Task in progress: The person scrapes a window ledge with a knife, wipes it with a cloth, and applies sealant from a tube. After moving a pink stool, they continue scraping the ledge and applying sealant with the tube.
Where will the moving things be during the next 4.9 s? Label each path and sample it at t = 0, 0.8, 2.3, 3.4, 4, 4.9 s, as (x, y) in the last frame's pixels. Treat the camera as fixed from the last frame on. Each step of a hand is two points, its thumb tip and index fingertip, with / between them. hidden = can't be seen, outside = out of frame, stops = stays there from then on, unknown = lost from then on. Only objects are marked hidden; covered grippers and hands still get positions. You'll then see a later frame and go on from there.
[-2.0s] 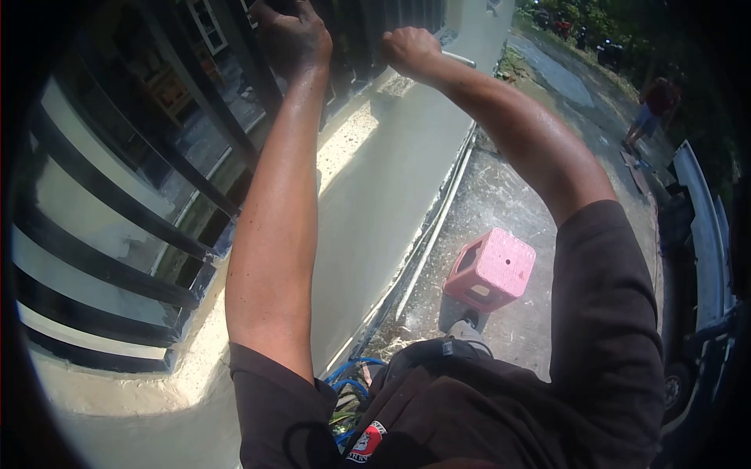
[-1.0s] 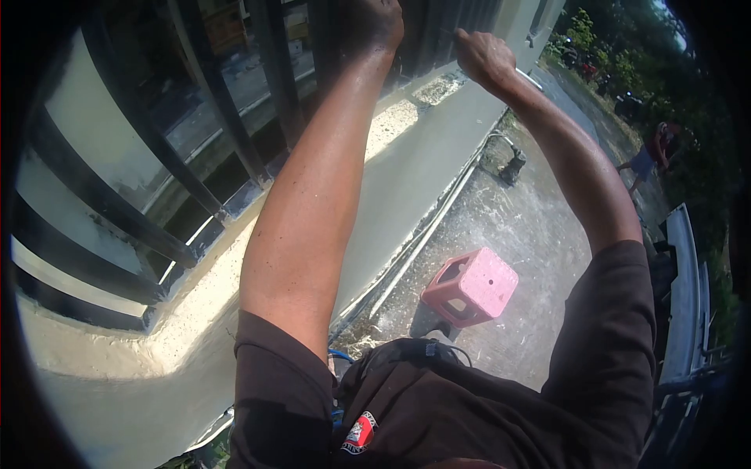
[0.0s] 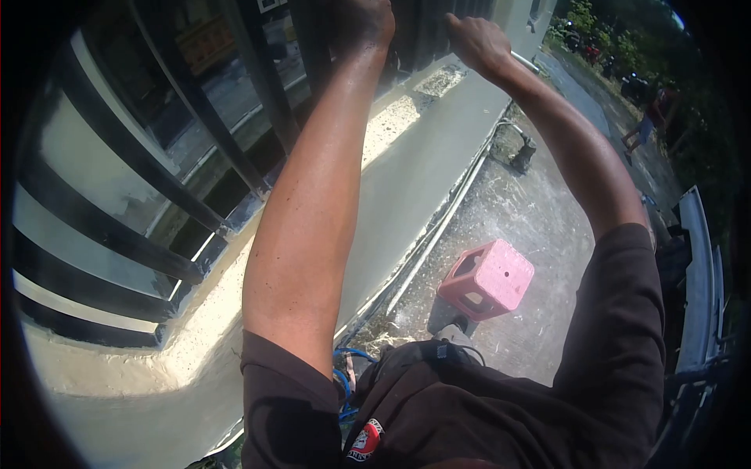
metal knife with pale handle: (522, 61) (450, 75) hidden hidden (539, 282) (632, 170)
left hand: outside outside outside outside outside (527, 75)/(501, 81)
right hand: (457, 34)/(454, 27) (461, 87)/(464, 87) (549, 340)/(549, 341) (550, 376)/(554, 370) (537, 286)/(539, 281) (576, 156)/(567, 142)

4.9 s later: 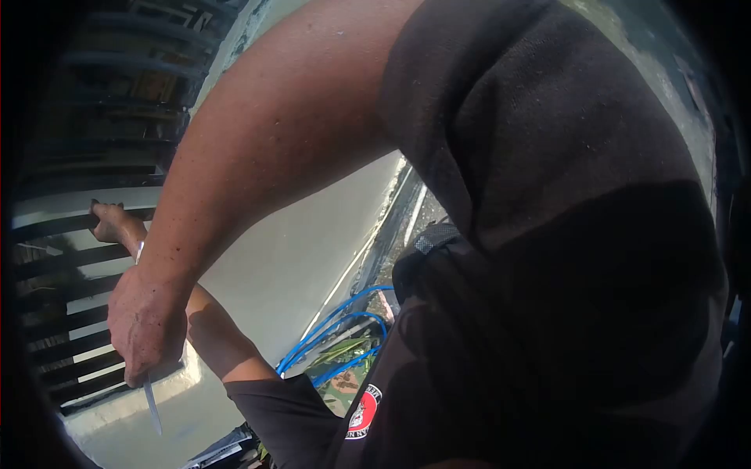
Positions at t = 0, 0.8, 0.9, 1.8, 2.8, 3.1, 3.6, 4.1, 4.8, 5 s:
metal knife with pale handle: (149, 393) (243, 224) (361, 157) (546, 235) (391, 60) (262, 41) (92, 73) hidden hidden hidden
left hand: (145, 187)/(164, 180) (95, 199)/(103, 200) (95, 201)/(103, 201) (90, 203)/(94, 204) (94, 205)/(102, 209) stops
right hand: (166, 333)/(153, 332) (264, 234)/(248, 226) (375, 178)/(367, 169) (543, 242)/(545, 239) (400, 65)/(405, 69) (277, 40)/(274, 39) (101, 57)/(104, 51) unknown

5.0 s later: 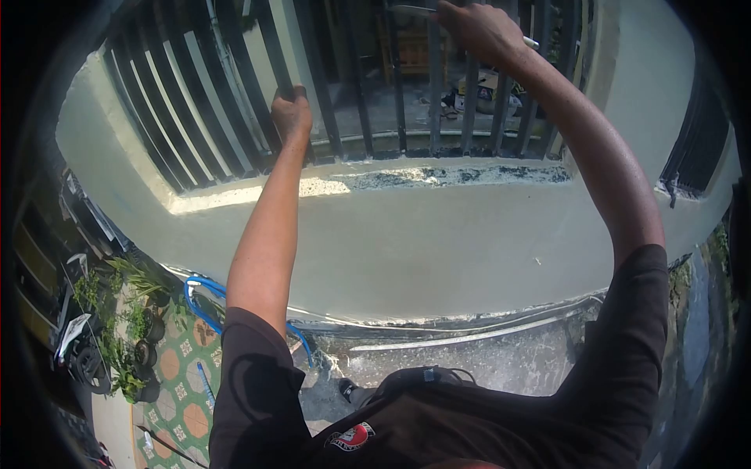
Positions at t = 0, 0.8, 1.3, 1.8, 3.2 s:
metal knife with pale handle: (427, 13) (521, 33) (520, 32) (519, 45) (521, 42)
right hand: (448, 15)/(447, 10) outside (439, 11)/outside (435, 19)/(404, 2) (443, 17)/outside

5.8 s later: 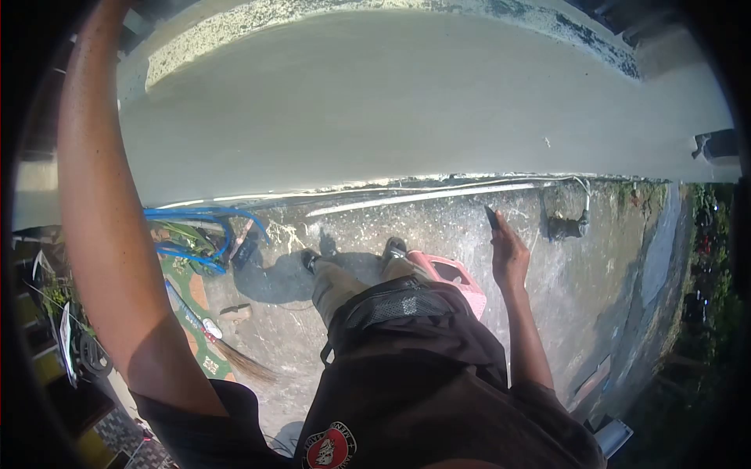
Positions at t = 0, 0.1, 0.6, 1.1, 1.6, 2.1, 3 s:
metal knife with pale handle: (493, 219) (492, 221) (509, 236) (472, 264) (441, 323) (469, 250) (497, 210)
right hand: (495, 233)/(499, 212) (496, 235)/(499, 214) (511, 254)/(516, 232) (470, 276)/(482, 254) (436, 330)/(453, 311) (466, 268)/(479, 244) (497, 224)/(504, 200)

